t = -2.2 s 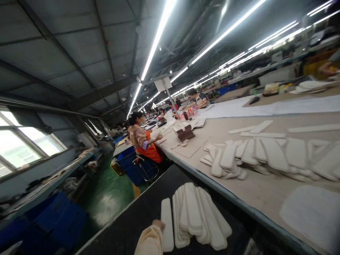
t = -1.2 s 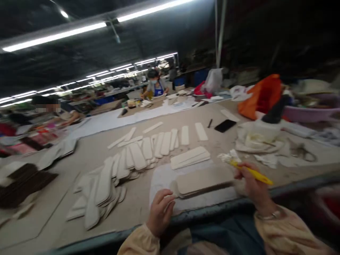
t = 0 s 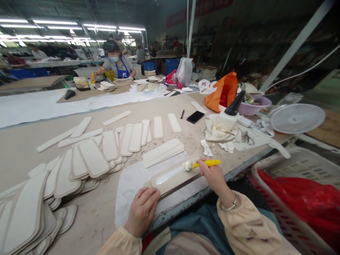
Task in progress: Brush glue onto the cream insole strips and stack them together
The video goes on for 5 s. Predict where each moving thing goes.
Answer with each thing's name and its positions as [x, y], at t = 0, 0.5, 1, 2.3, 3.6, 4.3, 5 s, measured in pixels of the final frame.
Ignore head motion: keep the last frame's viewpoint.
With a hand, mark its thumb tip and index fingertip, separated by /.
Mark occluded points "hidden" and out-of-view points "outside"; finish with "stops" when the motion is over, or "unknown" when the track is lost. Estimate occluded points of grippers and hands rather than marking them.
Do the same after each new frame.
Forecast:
yellow glue brush: [202, 164] [213, 165] [179, 181] [215, 161] [238, 156] [226, 159] [208, 158]
cream insole strip: [161, 150] [161, 150] [161, 150] [161, 150] [157, 145] [193, 168] [181, 173]
left hand: [155, 198]/[161, 193] [156, 198]/[160, 194] [156, 198]/[160, 194] [155, 198]/[160, 194] [141, 149]/[140, 146] [170, 176]/[166, 178] [144, 185]/[146, 182]
right hand: [199, 160]/[198, 166] [207, 162]/[205, 165] [177, 177]/[178, 183] [214, 157]/[211, 161] [236, 153]/[231, 151] [217, 158]/[223, 156] [198, 161]/[206, 159]

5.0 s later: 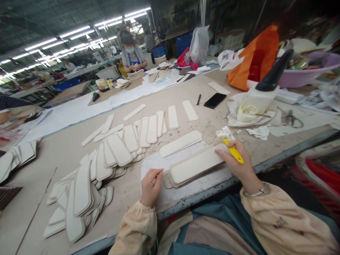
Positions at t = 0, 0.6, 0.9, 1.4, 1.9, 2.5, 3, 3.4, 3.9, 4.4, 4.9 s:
yellow glue brush: [231, 147] [230, 147] [229, 147] [228, 146] [227, 147] [230, 147] [205, 163] [233, 153] [232, 151] [250, 148] [273, 148]
beige insole base strip: [199, 165] [199, 165] [199, 165] [199, 165] [199, 165] [199, 165] [199, 165] [199, 165] [196, 164] [203, 159] [211, 157]
cream insole strip: [199, 163] [198, 163] [197, 163] [197, 163] [195, 163] [197, 162] [200, 163] [199, 162] [200, 163] [210, 159] [217, 158]
left hand: [161, 174]/[164, 172] [168, 180]/[171, 174] [175, 176]/[171, 165] [175, 174]/[171, 166] [175, 175]/[173, 166] [176, 176]/[174, 168] [176, 176]/[173, 168] [178, 174]/[168, 167] [180, 172]/[169, 167] [182, 154]/[176, 148] [181, 156]/[178, 148]
right hand: [218, 150]/[228, 148] [217, 150]/[227, 148] [217, 150]/[226, 148] [217, 150]/[225, 147] [218, 150]/[223, 148] [223, 149]/[224, 146] [199, 172]/[201, 168] [224, 155]/[226, 152] [225, 156]/[226, 151] [234, 153]/[243, 148] [257, 148]/[265, 150]

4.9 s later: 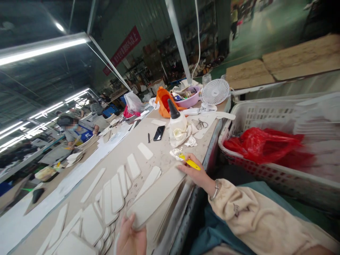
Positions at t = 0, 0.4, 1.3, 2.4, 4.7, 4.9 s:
yellow glue brush: [187, 160] [186, 159] [185, 162] [184, 165] hidden [182, 166]
beige insole base strip: [156, 197] [184, 208] [185, 205] [188, 209] [112, 197] [112, 197]
cream insole strip: [156, 196] [185, 208] [186, 205] [188, 209] [112, 196] [112, 196]
left hand: [135, 213]/[132, 207] [187, 236]/[193, 231] [193, 236]/[191, 225] [188, 229]/[196, 223] [104, 197]/[103, 196] [131, 224]/[127, 213]

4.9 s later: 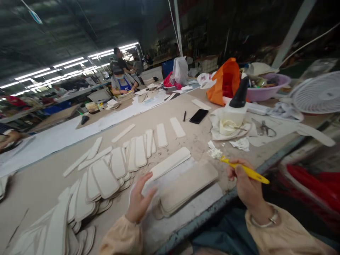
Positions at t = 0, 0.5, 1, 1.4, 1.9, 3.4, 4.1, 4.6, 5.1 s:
yellow glue brush: [240, 167] [199, 189] [191, 187] [222, 170] [186, 198] [206, 187] [186, 213] [187, 203] [184, 199]
left hand: [154, 185]/[151, 174] [173, 210]/[163, 188] [173, 209]/[161, 188] [172, 208]/[162, 187] [174, 211]/[162, 188] [174, 210]/[163, 189] [173, 210]/[162, 189] [176, 214]/[162, 189] [175, 213]/[161, 188]
right hand: [237, 166]/[232, 165] [196, 186]/[192, 187] [186, 184]/[187, 188] [217, 167]/[216, 169] [183, 194]/[183, 200] [203, 188]/[200, 187] [184, 216]/[181, 214] [184, 198]/[186, 206] [182, 195]/[182, 200]

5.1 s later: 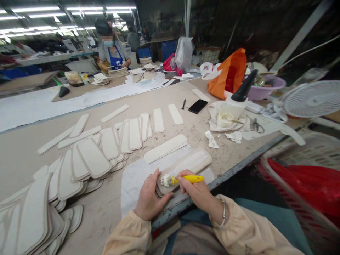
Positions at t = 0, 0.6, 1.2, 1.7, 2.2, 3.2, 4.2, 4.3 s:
yellow glue brush: [183, 179] [213, 162] [197, 187] [231, 162] [224, 165] hidden [219, 156] [218, 156]
cream insole strip: [165, 148] [165, 148] [165, 148] [165, 148] [165, 148] [170, 144] [193, 162] [192, 162]
left hand: [170, 192]/[159, 169] [168, 189]/[159, 170] [168, 189]/[158, 170] [167, 189]/[160, 171] [167, 190]/[161, 172] [155, 155]/[153, 149] [149, 176]/[151, 174] [149, 181]/[151, 179]
right hand: [182, 175]/[180, 181] [210, 161]/[208, 166] [195, 189]/[193, 189] [226, 160]/[221, 162] [220, 165]/[215, 167] unknown

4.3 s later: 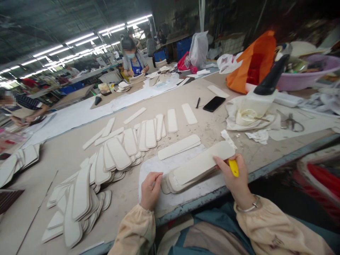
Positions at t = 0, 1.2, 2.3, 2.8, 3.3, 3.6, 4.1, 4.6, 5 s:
yellow glue brush: [232, 157] [227, 159] [236, 154] [220, 163] [227, 159] [234, 156] [245, 152] [269, 151] [286, 152]
beige insole base strip: [195, 176] [195, 176] [195, 176] [195, 176] [195, 176] [195, 176] [201, 168] [214, 173] [230, 180]
cream insole strip: [203, 162] [198, 166] [194, 170] [191, 170] [191, 170] [194, 168] [196, 166] [210, 172] [225, 179]
left hand: [161, 176]/[164, 175] [168, 189]/[176, 183] [169, 187]/[177, 184] [168, 187]/[176, 183] [169, 187]/[176, 183] [169, 187]/[176, 184] [170, 177]/[170, 165] [212, 166]/[208, 170] [225, 173]/[218, 179]
right hand: [216, 159]/[229, 160] [211, 162]/[224, 163] [221, 155]/[228, 156] [209, 167]/[211, 166] [214, 164]/[218, 159] [222, 160]/[227, 157] [228, 155]/[239, 155] [249, 154]/[262, 154] [263, 154]/[277, 153]

